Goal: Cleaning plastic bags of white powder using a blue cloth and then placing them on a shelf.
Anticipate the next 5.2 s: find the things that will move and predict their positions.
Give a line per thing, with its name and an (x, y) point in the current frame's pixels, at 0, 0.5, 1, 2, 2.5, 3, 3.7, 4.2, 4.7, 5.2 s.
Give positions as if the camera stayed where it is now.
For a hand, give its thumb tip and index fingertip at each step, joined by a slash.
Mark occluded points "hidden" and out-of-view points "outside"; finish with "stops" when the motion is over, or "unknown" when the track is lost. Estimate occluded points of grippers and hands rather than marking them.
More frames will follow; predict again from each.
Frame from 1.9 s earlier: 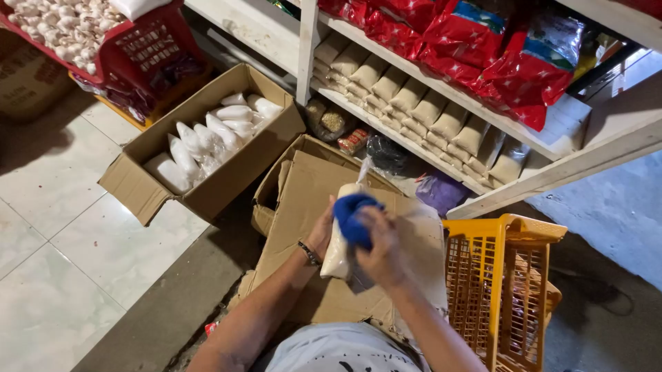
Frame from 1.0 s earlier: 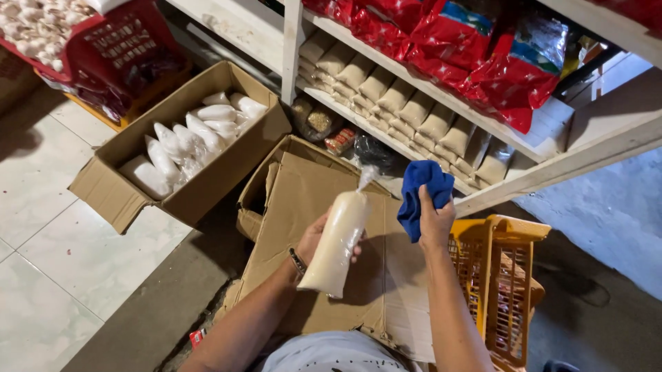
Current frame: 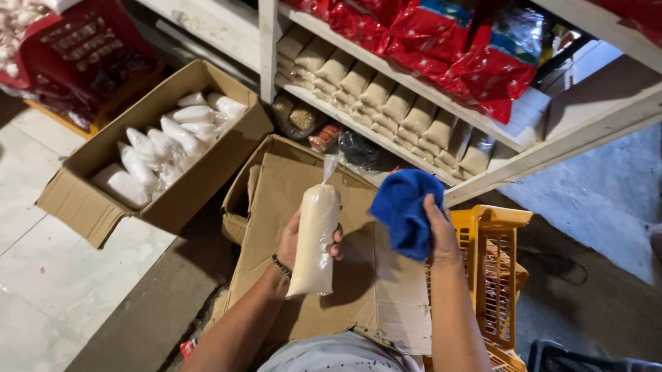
blue cloth: (407, 210) (379, 240) (380, 252) (416, 228) (454, 230) (454, 260) (376, 281) (473, 211) (529, 147) (456, 226)
right hand: (429, 196)/(417, 186) (378, 224)/(383, 201) (386, 235)/(383, 208) (425, 224)/(430, 208) (470, 214)/(473, 203) (446, 233)/(458, 218) (391, 249)/(396, 239) (472, 205)/(475, 190) (532, 146)/(561, 141) (467, 197)/(460, 187)

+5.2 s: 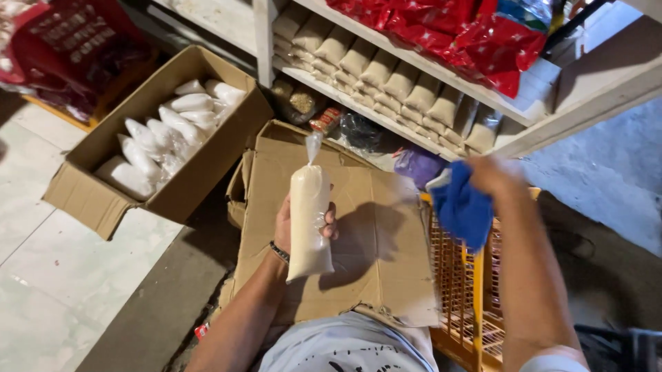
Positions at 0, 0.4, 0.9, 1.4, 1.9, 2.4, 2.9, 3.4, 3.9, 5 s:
plastic bag of off-white powder: (310, 221) (314, 224) (308, 224) (259, 226) (286, 228) (297, 221) (317, 230) (318, 231) (314, 217) (332, 245)
blue cloth: (461, 206) (515, 78) (506, 155) (334, 240) (540, 101) (458, 187) (392, 236) (370, 224) (318, 247) (361, 179)
left hand: (294, 189)/(331, 189) (300, 191)/(333, 191) (292, 192)/(331, 189) (257, 199)/(279, 184) (266, 195)/(309, 192) (278, 188)/(313, 191) (292, 194)/(336, 199) (292, 196)/(335, 204) (293, 193)/(331, 201) (323, 209)/(356, 224)
right hand: (472, 175)/(465, 165) (538, 111)/(563, 98) (566, 143)/(602, 123) (385, 244)/(367, 236) (479, 118)/(491, 111) (470, 188)/(465, 171) (422, 194)/(418, 187) (370, 246)/(373, 212) (311, 287)/(300, 251) (353, 195)/(375, 159)

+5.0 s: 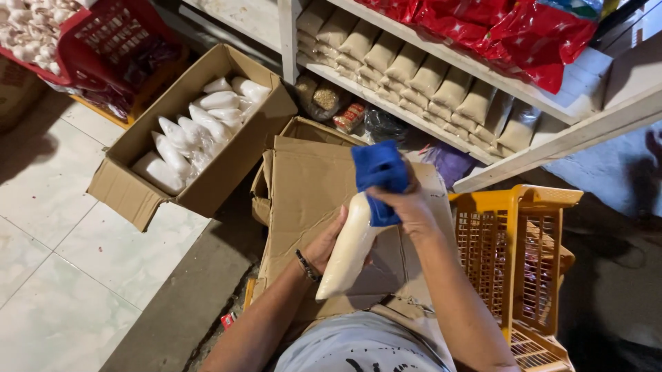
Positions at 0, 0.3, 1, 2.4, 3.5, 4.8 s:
plastic bag of off-white powder: (349, 245) (351, 242) (352, 242) (333, 233) (334, 223) (322, 237)
blue cloth: (380, 178) (384, 168) (460, 145) (335, 225) (360, 249) (338, 192)
left hand: (340, 208)/(374, 224) (343, 207)/(374, 225) (337, 210)/(370, 223) (320, 199)/(355, 214) (314, 199)/(345, 200) (302, 200)/(330, 198)
right hand: (372, 195)/(395, 157) (375, 178)/(396, 150) (459, 142)/(470, 128) (344, 264)/(316, 233) (350, 274)/(356, 237) (332, 222)/(325, 180)

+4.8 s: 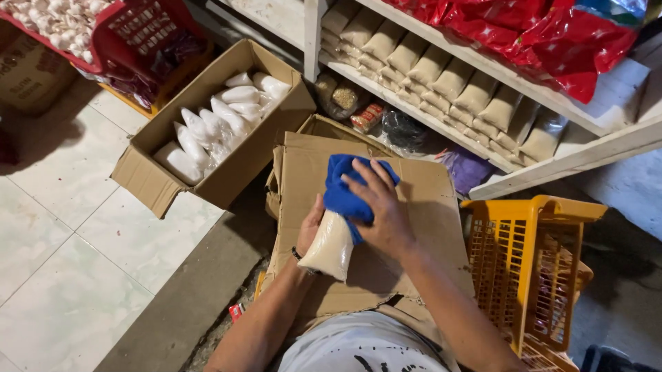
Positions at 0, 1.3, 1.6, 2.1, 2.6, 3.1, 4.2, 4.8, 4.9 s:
plastic bag of off-white powder: (334, 234) (346, 224) (351, 218) (350, 227) (358, 229) (349, 242) (359, 237) (352, 226) (344, 223)
blue cloth: (354, 189) (413, 175) (378, 211) (398, 211) (397, 179) (353, 213) (389, 188) (408, 201) (392, 238)
left hand: (317, 196)/(345, 196) (334, 197)/(363, 193) (335, 192)/(363, 187) (337, 196)/(371, 208) (340, 203)/(375, 214) (348, 211)/(369, 215) (353, 206)/(376, 208) (335, 200)/(366, 208) (325, 196)/(361, 202)
right hand: (346, 219)/(342, 177) (416, 175)/(416, 174) (379, 211)/(372, 211) (406, 204)/(396, 196) (396, 184)/(395, 170) (356, 250)/(343, 210) (391, 204)/(393, 173) (407, 211)/(419, 184) (385, 257)/(394, 215)

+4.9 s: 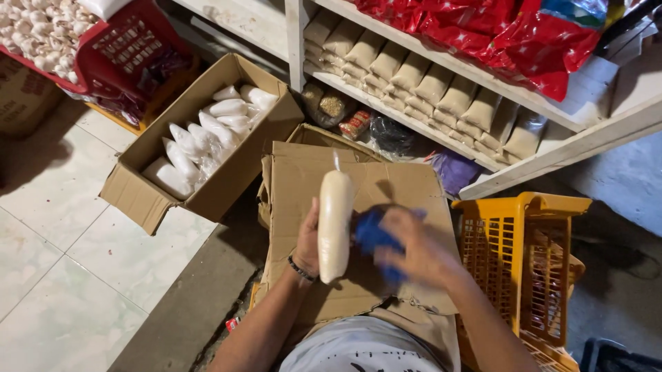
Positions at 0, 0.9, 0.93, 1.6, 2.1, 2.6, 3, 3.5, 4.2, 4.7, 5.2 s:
plastic bag of off-white powder: (334, 225) (344, 213) (346, 213) (352, 228) (345, 227) (342, 220) (343, 225) (344, 224) (369, 215) (480, 165) (513, 129)
blue cloth: (383, 238) (364, 281) stops
left hand: (314, 200)/(350, 204) (333, 205)/(328, 187) (332, 203)/(329, 187) (334, 185)/(333, 181) (331, 178)/(330, 179) (319, 176)/(323, 176) (336, 201)/(325, 182) (336, 202)/(330, 184) (342, 209)/(342, 187) (360, 223)/(364, 202) (356, 221)/(358, 204)
right hand: (377, 257)/(383, 215) (348, 238)/(349, 207) (350, 238)/(351, 208) (361, 251)/(355, 222) (354, 255)/(349, 223) (357, 246)/(353, 226) (355, 247)/(351, 226) (332, 254)/(359, 203) (362, 237)/(368, 201) (463, 179)/(484, 162) (499, 132)/(525, 126)

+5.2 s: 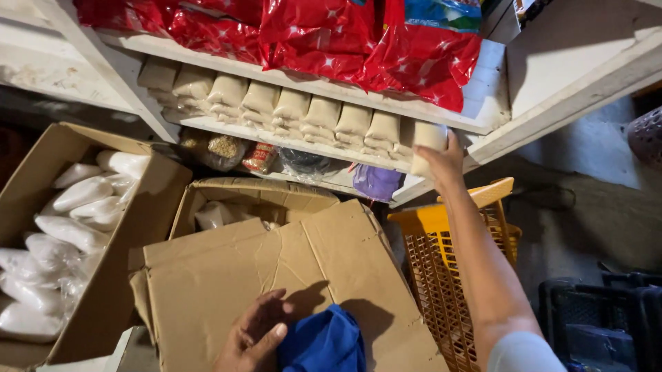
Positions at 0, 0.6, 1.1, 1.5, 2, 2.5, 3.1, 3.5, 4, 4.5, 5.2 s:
plastic bag of off-white powder: (427, 148) (407, 138) (412, 139) (419, 140) stops
left hand: (282, 328)/(281, 295) (277, 328)/(275, 297) (277, 325)/(276, 295) (275, 325)/(275, 297) (287, 329)/(293, 325) (281, 325)/(286, 327) (282, 329)/(287, 331) (281, 326)/(288, 316) (281, 326)/(288, 321) (282, 326)/(287, 323) (284, 327)/(283, 326)
right hand: (414, 148)/(438, 130) (406, 119)/(420, 109) (420, 120)/(428, 120) (409, 142)/(427, 132) (319, 342)/(314, 329) (314, 329)/(310, 323) (315, 331)/(312, 322) stops

